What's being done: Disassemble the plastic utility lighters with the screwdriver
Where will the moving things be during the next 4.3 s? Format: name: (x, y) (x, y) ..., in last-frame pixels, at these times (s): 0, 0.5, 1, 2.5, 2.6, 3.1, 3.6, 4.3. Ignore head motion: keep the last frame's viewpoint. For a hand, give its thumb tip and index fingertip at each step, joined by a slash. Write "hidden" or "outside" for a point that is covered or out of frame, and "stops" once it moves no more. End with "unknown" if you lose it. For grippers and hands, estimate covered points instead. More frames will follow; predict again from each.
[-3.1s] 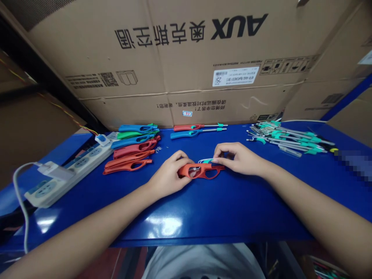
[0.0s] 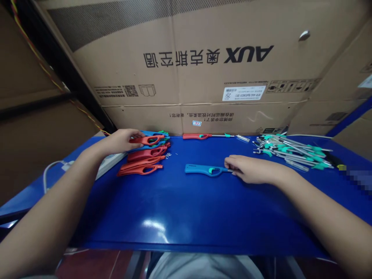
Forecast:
blue lighter body with green trigger: (204, 170) (206, 179) (208, 181) (210, 179) (210, 180) (210, 180) (211, 176) (212, 182)
blue lighter casing half: hidden hidden hidden (199, 173) (197, 171) (175, 145) (195, 163) (199, 171)
metal lighter nozzle with wires: hidden hidden hidden (219, 168) (218, 166) (227, 151) (207, 168) (212, 176)
left hand: (145, 143)/(144, 138) (201, 186)/(204, 171) (202, 185)/(206, 179) (203, 181)/(201, 176) (203, 177)/(199, 175) (186, 153)/(181, 152) (211, 173)/(210, 173) (203, 185)/(206, 168)
right hand: (232, 174)/(228, 171) (209, 189)/(209, 175) (210, 191)/(216, 178) (217, 167)/(219, 170) (218, 166)/(221, 170) (228, 152)/(231, 156) (209, 179)/(207, 170) (213, 184)/(217, 181)

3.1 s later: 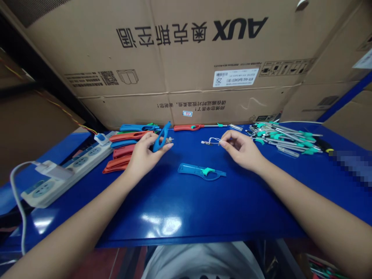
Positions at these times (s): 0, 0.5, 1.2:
blue lighter casing half: (162, 137) (184, 155) (190, 164)
metal lighter nozzle with wires: (217, 141) (197, 160) (203, 168)
left hand: (174, 145)/(170, 144) (200, 165)/(201, 165) (194, 178)/(197, 160)
right hand: (218, 143)/(222, 146) (198, 172)/(197, 162) (205, 176)/(209, 172)

